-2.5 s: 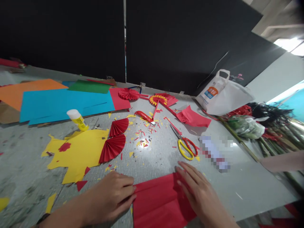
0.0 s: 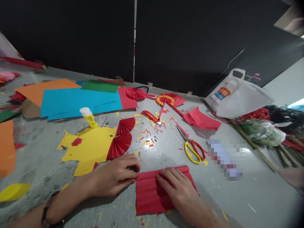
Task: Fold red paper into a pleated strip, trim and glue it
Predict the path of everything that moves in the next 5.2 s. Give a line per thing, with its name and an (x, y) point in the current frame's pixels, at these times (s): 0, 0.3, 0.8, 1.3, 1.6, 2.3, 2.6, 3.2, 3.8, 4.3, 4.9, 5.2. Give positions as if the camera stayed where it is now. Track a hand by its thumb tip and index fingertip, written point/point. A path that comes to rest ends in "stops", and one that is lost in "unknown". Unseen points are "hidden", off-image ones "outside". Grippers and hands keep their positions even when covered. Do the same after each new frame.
red paper sheet: (162, 192) (163, 193) (158, 200) (157, 201) (157, 202) (156, 204) (156, 204) (164, 195) (164, 193) (163, 191) (164, 190) (164, 193)
left hand: (135, 175)/(137, 184) (137, 173)/(137, 182) (137, 176)/(136, 183) (137, 175)/(134, 183) (137, 174)/(136, 183) (136, 176)/(137, 184) (135, 179)/(139, 186) (130, 184)/(137, 189) (134, 178)/(135, 189) (137, 176)/(143, 182) (138, 185)/(143, 192) (136, 188)/(141, 197)
right hand: (167, 185)/(155, 178) (166, 184)/(155, 178) (159, 191)/(149, 184) (153, 193)/(146, 184) (152, 193)/(145, 183) (152, 201)/(143, 186) (152, 201)/(142, 185) (183, 201)/(164, 178) (184, 179)/(172, 173) (169, 173)/(160, 174) (169, 174)/(164, 183) (169, 179)/(161, 186)

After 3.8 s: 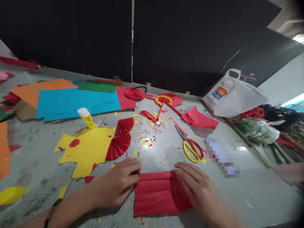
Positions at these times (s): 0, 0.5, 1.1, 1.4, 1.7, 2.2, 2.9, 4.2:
red paper sheet: (163, 193) (163, 191) (163, 189) (163, 193) (158, 195) (173, 183) (174, 183) (174, 186)
left hand: (133, 178)/(134, 189) (137, 177)/(142, 182) (137, 186)/(142, 193) (136, 188)/(141, 198) (135, 189)/(140, 198) (138, 190)/(140, 196) (140, 189)/(139, 196) (127, 188)/(131, 201)
right hand: (183, 178)/(171, 173) (168, 172)/(159, 174) (168, 174)/(163, 182) (168, 178)/(161, 186) (165, 185)/(157, 185) (150, 218)/(143, 204) (150, 218)/(143, 205) (153, 216)/(142, 208)

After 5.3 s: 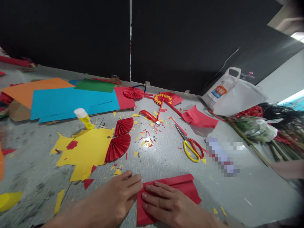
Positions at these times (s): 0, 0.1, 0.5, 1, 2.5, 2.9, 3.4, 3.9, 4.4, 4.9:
red paper sheet: (176, 186) (175, 186) (174, 192) (167, 197) (162, 200) (163, 201) (163, 202) (160, 205) (160, 205) (154, 206)
left hand: (133, 212)/(136, 204) (131, 213)/(136, 204) (132, 207)/(138, 203) (129, 199)/(135, 203) (133, 194)/(140, 204) (137, 182)/(147, 185) (138, 193)/(141, 200) (134, 202)/(134, 208) (136, 194)/(137, 206) (138, 197)/(137, 205)
right hand: (154, 218)/(143, 207) (155, 217)/(144, 208) outside/(138, 193) (165, 212)/(169, 181) (169, 188)/(156, 184) (165, 183)/(157, 187) (166, 189)/(158, 195) (165, 202)/(159, 205) (166, 209)/(156, 202) (159, 205)/(155, 203)

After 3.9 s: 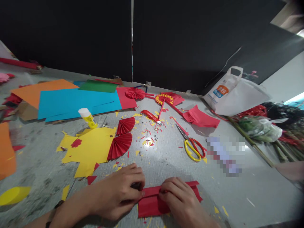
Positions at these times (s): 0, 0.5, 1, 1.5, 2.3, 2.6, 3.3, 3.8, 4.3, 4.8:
red paper sheet: (161, 202) (161, 203) (154, 203) (184, 198) (185, 200) (170, 205) (168, 204) (162, 190) stops
left hand: (135, 199)/(135, 205) (137, 191)/(138, 203) (139, 194)/(137, 202) (142, 195)/(139, 204) (128, 217)/(135, 216) (133, 206)/(137, 213) (134, 201)/(136, 209) (134, 187)/(138, 197) (135, 194)/(137, 206) (133, 195)/(137, 208)
right hand: (165, 200)/(159, 202) (166, 206)/(157, 199) (159, 202)/(156, 200) (151, 210)/(146, 207) (158, 215)/(150, 200) outside/(176, 194) (180, 194)/(170, 193) (173, 179)/(165, 184) (173, 186)/(165, 189) (176, 191)/(165, 190)

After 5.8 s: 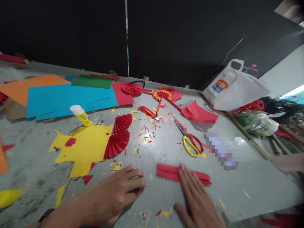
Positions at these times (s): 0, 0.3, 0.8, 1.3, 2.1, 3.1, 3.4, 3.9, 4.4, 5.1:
red paper sheet: (180, 174) (177, 175) (161, 177) (160, 178) (157, 185) (170, 183) (160, 184) (155, 185) (153, 188) (146, 175)
left hand: (126, 203)/(141, 203) (133, 199)/(152, 200) (141, 203)/(154, 187) (143, 195)/(152, 192) (137, 191)/(140, 200) (136, 186)/(134, 195) (135, 185)/(132, 193) (136, 185)/(135, 195) (134, 186)/(136, 195) (141, 166)/(145, 163)
right hand: (176, 197)/(178, 170) (176, 203)/(178, 171) (176, 190)/(171, 168) (189, 177)/(183, 162) (166, 182)/(160, 188) (150, 221)/(145, 189) (175, 208)/(170, 185) (166, 188)/(159, 184) (168, 188)/(159, 194) (163, 187)/(152, 190)

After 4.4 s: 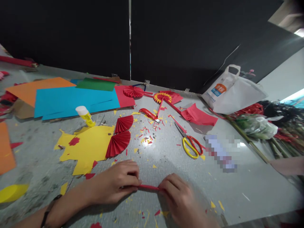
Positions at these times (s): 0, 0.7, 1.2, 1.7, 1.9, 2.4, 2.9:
red paper sheet: (153, 188) (147, 174) (150, 177) (152, 174) (150, 174) (145, 171) (142, 190)
left hand: (135, 185)/(136, 194) (142, 165)/(146, 163) (141, 162)/(144, 165) (140, 158)/(142, 158) (137, 154)/(141, 158) (145, 169)/(147, 166) (148, 180)/(145, 190)
right hand: (167, 188)/(159, 194) (163, 187)/(152, 189) (154, 188)/(152, 194) (164, 189)/(162, 184) (162, 190)/(160, 188) (156, 192)/(155, 190) (155, 186)/(152, 182)

